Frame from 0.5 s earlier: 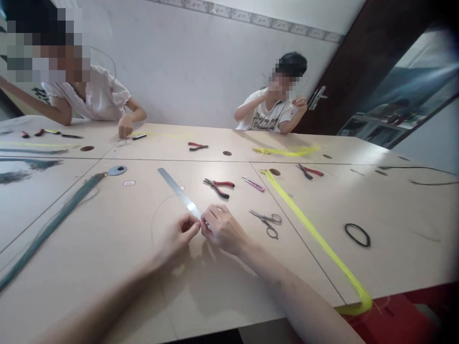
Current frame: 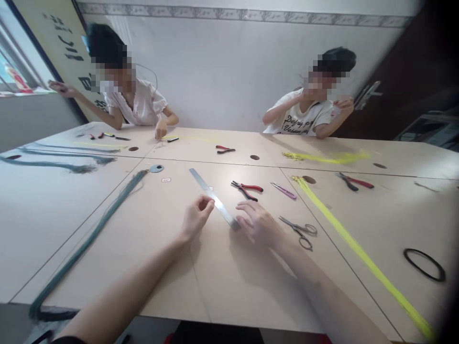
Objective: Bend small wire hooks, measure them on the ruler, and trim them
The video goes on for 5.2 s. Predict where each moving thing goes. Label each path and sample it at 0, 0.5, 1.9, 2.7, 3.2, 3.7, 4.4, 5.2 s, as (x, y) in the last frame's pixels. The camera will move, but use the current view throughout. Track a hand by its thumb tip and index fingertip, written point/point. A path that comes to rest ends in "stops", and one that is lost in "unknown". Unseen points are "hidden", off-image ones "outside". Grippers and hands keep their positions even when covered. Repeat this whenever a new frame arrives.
steel ruler: (214, 199) (212, 209) (309, 260) (280, 255) (309, 269) (377, 302) (292, 201) (271, 204)
small wire hook with thin looped line: (183, 196) (182, 189) (192, 203) (196, 204) (190, 203) (191, 206) (200, 200) (201, 201)
left hand: (216, 199)/(215, 201) (211, 194)/(212, 197) (226, 209)/(224, 216) (232, 216)/(229, 224) (234, 219)/(229, 229) (236, 224)/(233, 234) (230, 222)/(226, 232) (227, 221)/(223, 228)
right hand: (235, 216)/(233, 209) (225, 269)/(224, 242) outside/(358, 316) (307, 313)/outside unknown

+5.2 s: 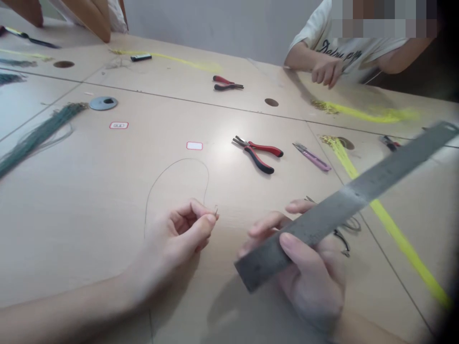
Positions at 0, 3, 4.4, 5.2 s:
steel ruler: (351, 199) hidden (311, 251) (292, 257)
small wire hook with thin looped line: (164, 172) (148, 191) (167, 179) (164, 182)
left hand: (218, 216)/(208, 229) (206, 202)/(198, 222) (219, 229)/(199, 236) (217, 239)/(195, 241)

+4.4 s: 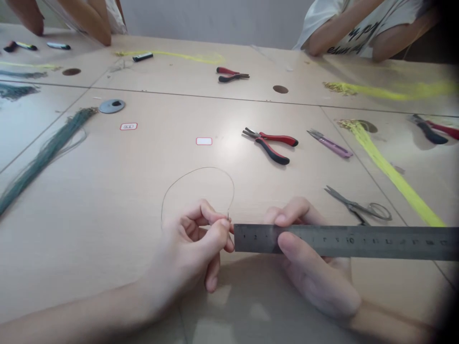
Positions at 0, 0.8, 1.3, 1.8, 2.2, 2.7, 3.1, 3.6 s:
steel ruler: (351, 242) (334, 248) (316, 145) (263, 152) (272, 142) (380, 240) (326, 231) (316, 238)
left hand: (240, 223)/(220, 230) (238, 232)/(216, 236) (239, 250)/(224, 260) (240, 255)/(229, 269) (249, 248)/(240, 265) (242, 236)/(223, 248) (243, 233)/(227, 247) (247, 251)/(229, 259)
right hand: (285, 231)/(280, 228) (285, 240)/(298, 238) (274, 229)/(260, 241) (242, 232)/(249, 244) (243, 231)/(252, 243) (384, 203)/(342, 222) (284, 245)/(283, 231) (285, 241)/(286, 235)

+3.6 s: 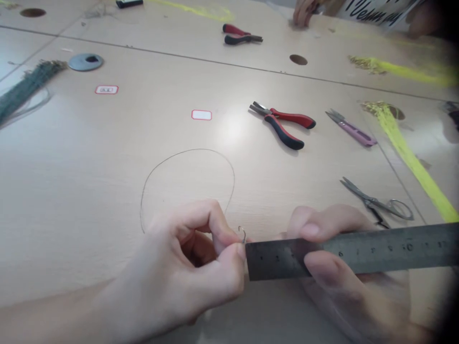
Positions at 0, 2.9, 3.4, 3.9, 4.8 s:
steel ruler: (362, 253) hidden hidden hidden (400, 261)
small wire hook with thin looped line: (165, 160) hidden hidden (144, 153) (163, 158)

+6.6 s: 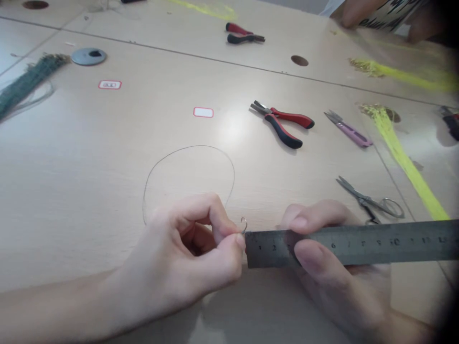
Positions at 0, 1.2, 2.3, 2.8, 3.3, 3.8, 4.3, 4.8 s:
small wire hook with thin looped line: (167, 155) (165, 156) hidden hidden (131, 166) (138, 159) (140, 161) (136, 163)
right hand: (301, 241)/(296, 234) (300, 239)/(297, 232) (250, 222)/(276, 238) (269, 229)/(257, 219) (251, 232)/(240, 230) (253, 227)/(246, 228) (247, 218)/(249, 220) (249, 224)/(250, 224)

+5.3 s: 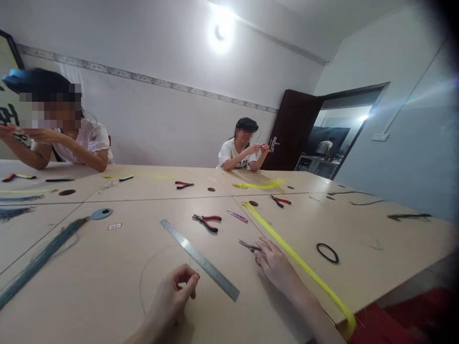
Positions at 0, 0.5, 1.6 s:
small metal scissors: (253, 248) (260, 265) (261, 274)
right hand: (253, 249)/(251, 242) (268, 270)/(266, 267) (262, 280)/(270, 282)

